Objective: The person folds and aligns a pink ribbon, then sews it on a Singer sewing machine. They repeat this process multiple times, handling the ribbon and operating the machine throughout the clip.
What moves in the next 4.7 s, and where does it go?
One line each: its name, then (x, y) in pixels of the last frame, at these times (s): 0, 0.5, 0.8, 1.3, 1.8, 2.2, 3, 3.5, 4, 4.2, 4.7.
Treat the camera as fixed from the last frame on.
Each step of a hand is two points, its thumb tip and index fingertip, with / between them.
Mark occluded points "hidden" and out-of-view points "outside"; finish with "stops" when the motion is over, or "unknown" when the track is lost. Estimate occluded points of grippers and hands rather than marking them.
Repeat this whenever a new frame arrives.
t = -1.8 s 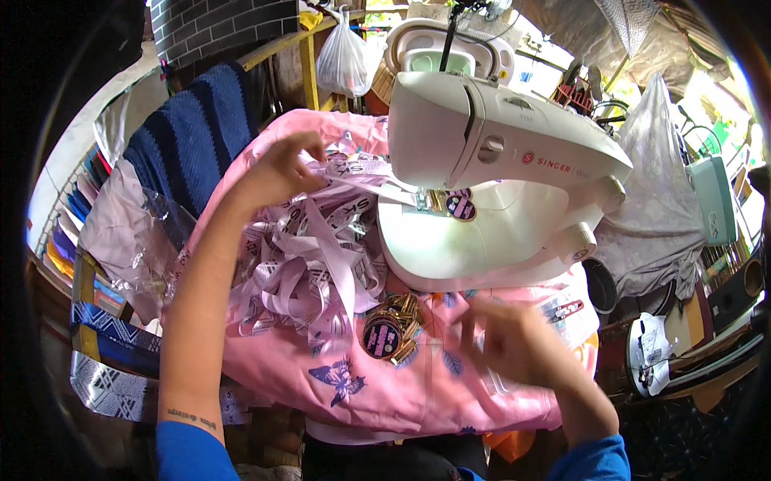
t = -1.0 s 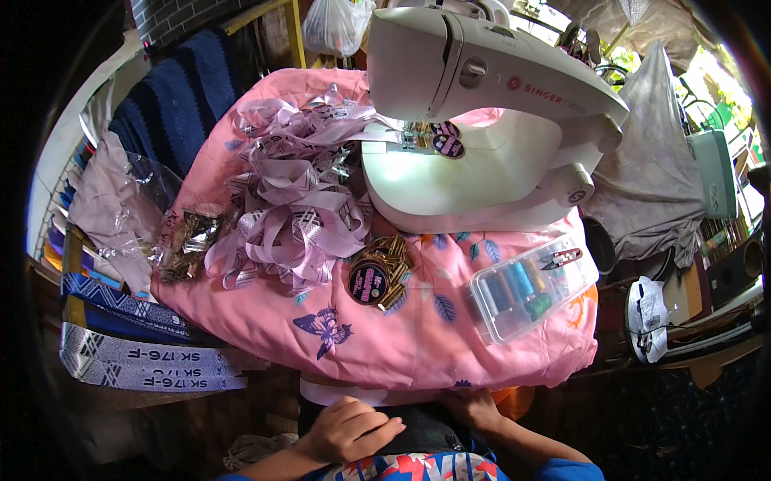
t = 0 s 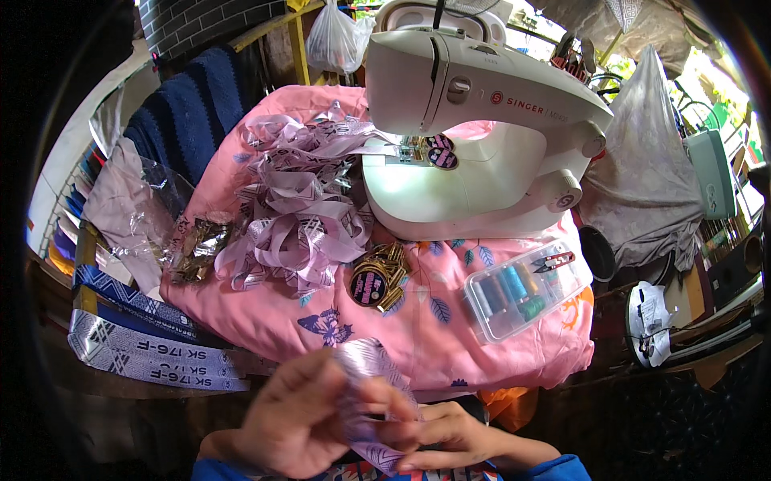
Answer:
pink printed satin ribbon: (371, 391) (377, 376) (307, 362) (314, 367) (370, 284) (365, 296) (326, 339) (327, 329) (341, 317) (359, 330) (437, 358)
left hand: (313, 364)/(369, 383) (338, 387)/(377, 406) (250, 338)/(291, 370) (144, 282)/(151, 299) (196, 262)/(202, 282) (221, 294)/(233, 301) (206, 298)/(212, 305) (203, 285)/(215, 287) (242, 266)/(237, 262) (357, 320)/(339, 291) (416, 381)/(423, 368)
right hand: (400, 462)/(405, 453) (363, 456)/(346, 406) (352, 439)/(332, 413) (445, 406)/(430, 416) (507, 354)/(510, 339) (489, 389)/(489, 380) (439, 374)/(435, 362) (432, 359)/(435, 353) (460, 372)/(460, 364) (453, 369)/(466, 349) (475, 380)/(468, 335)

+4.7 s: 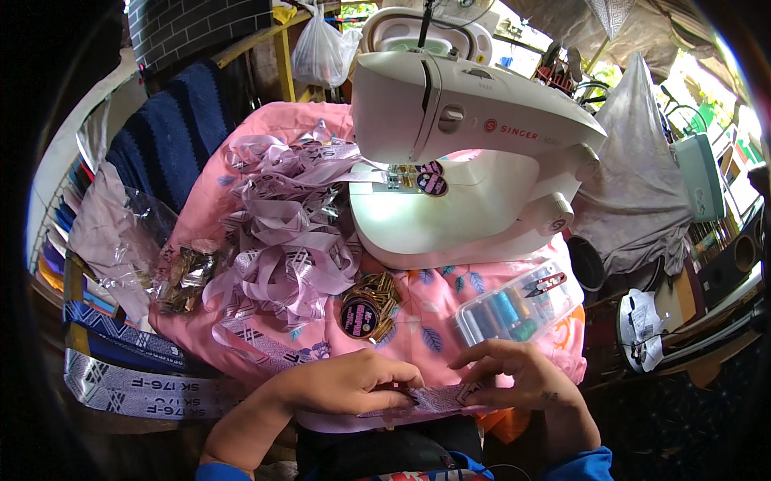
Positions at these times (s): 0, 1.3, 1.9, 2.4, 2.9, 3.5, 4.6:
pink printed satin ribbon: (428, 398) (457, 402) (461, 403) (452, 400) (418, 370) (354, 377) (351, 334)
left hand: (408, 414)/(414, 400) (441, 415)/(440, 410) (442, 416)/(448, 410) (436, 416)/(439, 410) (312, 383)/(312, 368) (349, 403)/(340, 377) (193, 226)/(249, 207)
right hand: (466, 409)/(456, 366) (484, 392)/(488, 368) (478, 399)/(497, 371) (481, 395)/(492, 368) (536, 357)/(536, 329) (369, 392)/(362, 374) (365, 394)/(362, 374)

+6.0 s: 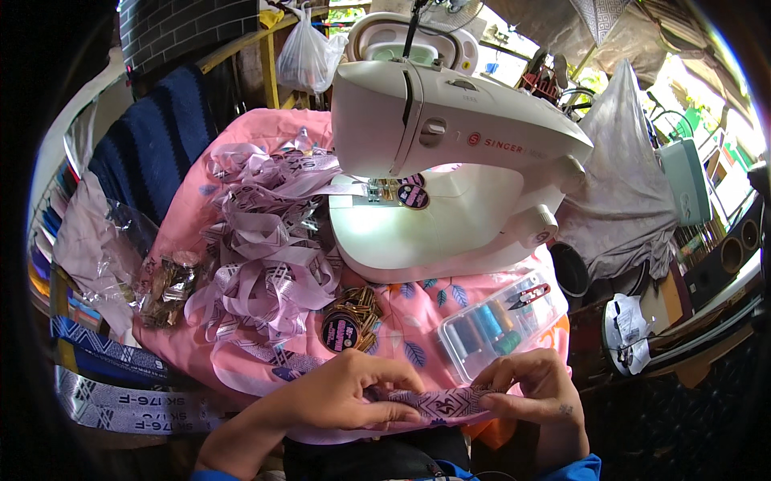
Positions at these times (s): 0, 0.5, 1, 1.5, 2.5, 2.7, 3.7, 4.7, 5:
pink printed satin ribbon: (422, 404) (326, 368) (325, 367) (317, 370) (432, 417) (440, 383) (409, 388) (401, 388) (409, 397)
gold medal with black and pink label: (341, 333) (341, 333) (341, 333) (341, 333) (341, 333) (344, 318) (373, 361) (381, 359) (392, 358)
left hand: (415, 423)/(417, 398) (448, 425)/(451, 412) (441, 431)/(446, 420) (443, 419)/(449, 419) (369, 351)/(365, 342) (358, 353)/(357, 349) (372, 380)/(365, 346) (392, 395)/(391, 367) (393, 400)/(390, 372)
right hand: (483, 408)/(488, 403) (478, 414)/(503, 408) (483, 414)/(507, 393) (523, 389)/(514, 371) (458, 381)/(447, 382) (445, 378)/(433, 376) (413, 384)/(411, 391) (406, 386)/(408, 397) (408, 386)/(406, 395)

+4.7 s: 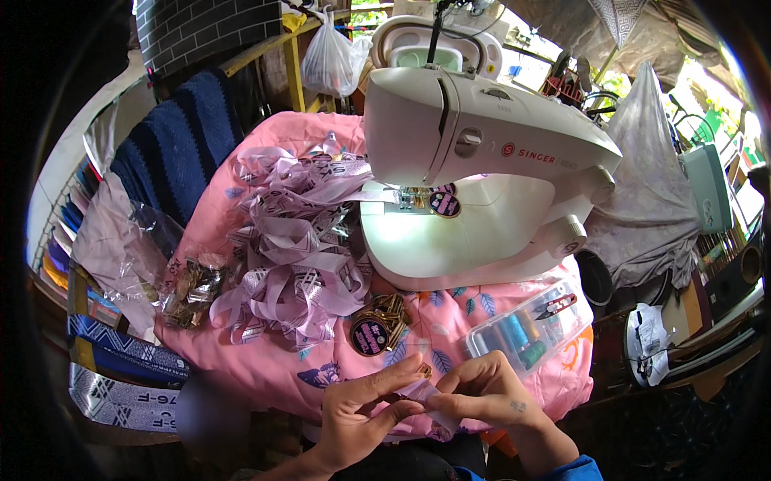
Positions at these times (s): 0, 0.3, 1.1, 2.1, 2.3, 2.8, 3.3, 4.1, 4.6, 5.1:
pink printed satin ribbon: (428, 399) (436, 408) (415, 402) (346, 333) (361, 325) (355, 314) (355, 314) (354, 312) stops
gold medal with black and pink label: (416, 375) (427, 375) (404, 374) (427, 274) (430, 227) (443, 228) (444, 221) (443, 216) (443, 214) (437, 211)
left hand: (419, 406)/(420, 378) (420, 411)/(419, 384) (398, 402)/(394, 384) (408, 269)/(404, 267) (397, 220)/(392, 207) (384, 225)/(397, 216) (386, 219)/(392, 211) (382, 211)/(395, 204) (380, 209)/(393, 201) (382, 209)/(390, 198)
right hand: (434, 398)/(434, 408) (436, 398)/(433, 406) (423, 387)/(407, 387) (423, 270)/(422, 280) (422, 230)/(430, 239) (420, 222)/(427, 205) (424, 209)/(443, 206) (428, 199)/(441, 198) stops

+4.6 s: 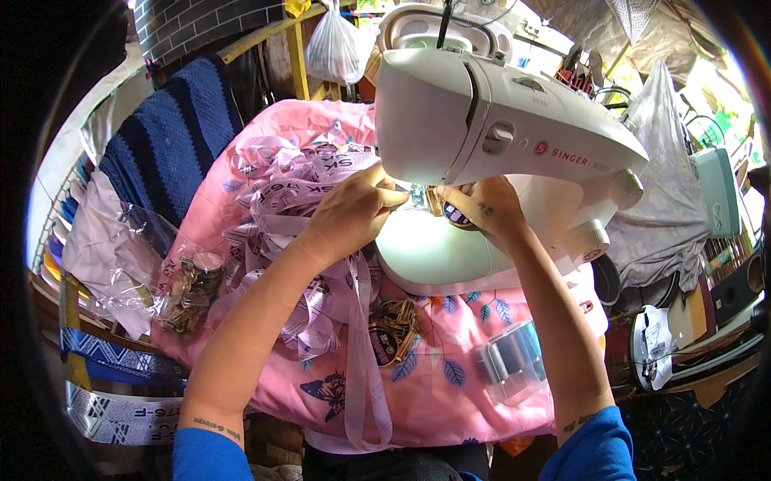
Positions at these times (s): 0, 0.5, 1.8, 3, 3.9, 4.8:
pink printed satin ribbon: (359, 319) (356, 314) (334, 201) stops
pink printed satin ribbon: hidden (397, 449) (382, 442) (423, 411) (373, 403) (450, 430)
right hand: (442, 193)/(455, 192) (444, 191)/(456, 192) (459, 453)/(448, 443) outside/(399, 478) (483, 433)/(474, 425) (487, 424)/(495, 404)

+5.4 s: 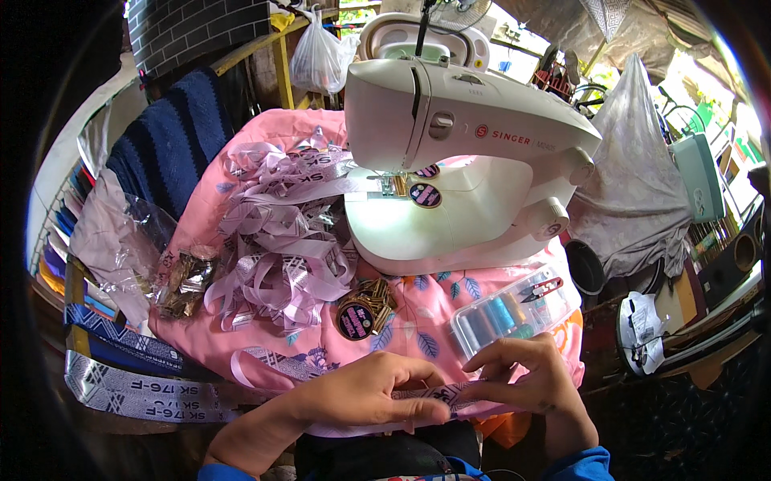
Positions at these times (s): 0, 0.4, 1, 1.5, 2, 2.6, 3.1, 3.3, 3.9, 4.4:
pink printed satin ribbon: (434, 396) (451, 402) (462, 409) (437, 413) (431, 418) (429, 417) (427, 388) (423, 383) (414, 394) (418, 400)
gold medal with black and pink label: (355, 320) (355, 320) (355, 320) (355, 320) (355, 320) (351, 312) (381, 349) (382, 356) (379, 369) (393, 377)
left hand: (443, 420)/(447, 397) (441, 418)/(451, 392) (447, 415)/(454, 408) (437, 409)/(450, 418) (411, 376)/(417, 369) (380, 331)/(381, 325) (380, 347)/(381, 344) (378, 366)/(377, 351) (390, 396)/(387, 363) (409, 404)/(409, 363)
right hand: (468, 393)/(470, 366) (488, 394)/(488, 370) (489, 405)/(498, 380) (481, 405)/(450, 397) (485, 393)/(470, 402) (449, 365)/(445, 378) (428, 374)/(432, 386) (428, 379)/(426, 384) (420, 391)/(420, 394) (416, 385)/(416, 393)

